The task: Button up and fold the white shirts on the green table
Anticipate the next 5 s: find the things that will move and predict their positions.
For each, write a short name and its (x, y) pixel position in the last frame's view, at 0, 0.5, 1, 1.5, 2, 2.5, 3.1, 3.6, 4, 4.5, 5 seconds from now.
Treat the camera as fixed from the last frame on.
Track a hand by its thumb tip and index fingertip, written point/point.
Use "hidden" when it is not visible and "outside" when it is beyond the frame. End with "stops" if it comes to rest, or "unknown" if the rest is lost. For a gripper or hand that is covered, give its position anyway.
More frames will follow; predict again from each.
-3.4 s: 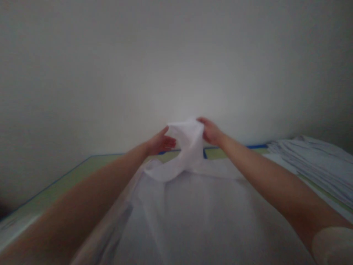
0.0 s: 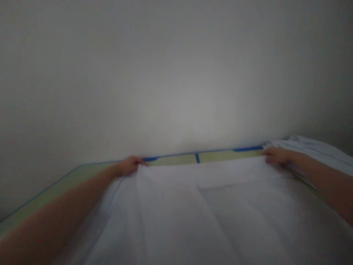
white shirt: (207, 210) (203, 199) (201, 200) (201, 203) (201, 210) (202, 224) (195, 221) (196, 211) (203, 206) (212, 201) (203, 199)
left hand: (144, 170)/(148, 170) (142, 160)/(144, 162) (140, 158)/(138, 159) (158, 179)/(156, 166) (142, 250)/(175, 207) outside (210, 169)/(199, 171) (218, 143)/(202, 148) (210, 141)/(196, 143) (159, 168)/(159, 168) (157, 160)/(155, 163)

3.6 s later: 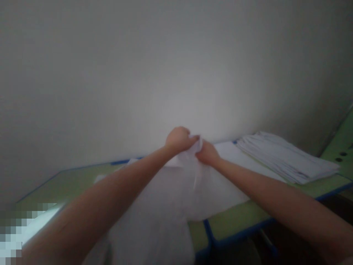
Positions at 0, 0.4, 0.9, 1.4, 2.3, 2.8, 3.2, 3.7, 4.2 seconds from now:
white shirt: (185, 191) (190, 188) (198, 187) (191, 189) (193, 191) (189, 193) stops
left hand: (199, 136)/(187, 142) (193, 136)/(182, 139) (150, 165)/(150, 165) (147, 159)/(145, 162) (170, 169)/(173, 161) (165, 162)/(163, 157) (166, 166)/(161, 157) (166, 166)/(161, 156) (162, 166)/(155, 158)
right hand: (198, 153)/(196, 146) (234, 139)/(231, 140) (243, 124)/(242, 125) (232, 145)/(233, 144) (233, 145)/(233, 142) (207, 149)/(207, 147) (170, 168)/(170, 160) (220, 152)/(221, 147) (219, 153)/(221, 147)

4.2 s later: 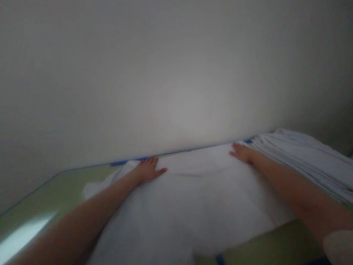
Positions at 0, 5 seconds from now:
white shirt: (196, 199) (186, 199)
left hand: (164, 170)/(157, 159) outside
right hand: (230, 154)/(232, 146) (210, 264)/(203, 246)

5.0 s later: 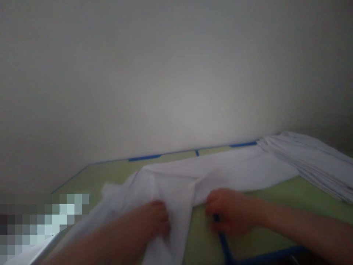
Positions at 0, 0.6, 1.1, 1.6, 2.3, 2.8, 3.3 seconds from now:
white shirt: (196, 185) (191, 183) (200, 172) (198, 177) (205, 174) (206, 169) (206, 169)
left hand: (151, 242)/(168, 238) (166, 157)/(162, 157) (170, 144)/(164, 144) (179, 147)/(172, 139) (176, 181)/(180, 166) (188, 184)/(194, 170) (195, 190)/(205, 173)
right hand: (215, 231)/(210, 221) outside/(183, 237) (230, 143)/(228, 143) (199, 94)/(198, 90) (233, 96)/(227, 92) (226, 88)/(225, 83) (235, 92)/(236, 84)

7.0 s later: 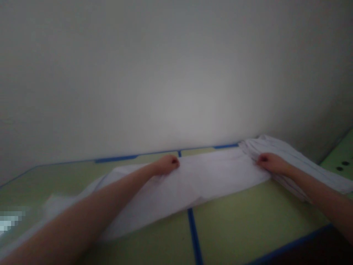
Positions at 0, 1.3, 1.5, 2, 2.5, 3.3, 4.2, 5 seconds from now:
white shirt: (185, 183) (185, 185) (183, 190) (184, 194) (183, 194) (181, 194) (191, 189) (186, 187)
right hand: (256, 164)/(259, 165) (234, 178)/(228, 165) (243, 183)/(237, 169) (230, 182)/(225, 166) (178, 177)/(183, 174) (199, 201)/(192, 177) (193, 192)/(189, 172) (236, 174)/(234, 164)

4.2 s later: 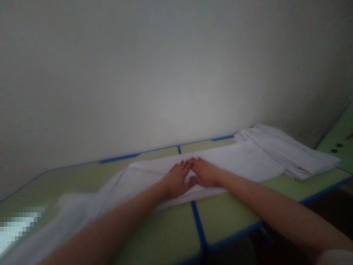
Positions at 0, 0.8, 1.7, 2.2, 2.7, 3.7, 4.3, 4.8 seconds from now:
white shirt: (190, 177) (187, 177) (186, 176) (187, 176) (185, 175) (193, 182) (209, 169) (189, 172)
left hand: (195, 181)/(192, 162) (178, 191)/(179, 167) (164, 193)/(167, 169) (160, 206)/(167, 169) (186, 192)/(191, 166) unknown
right hand: (193, 179)/(188, 163) (232, 161)/(231, 153) (238, 146)/(236, 146) (224, 155)/(220, 148) unknown

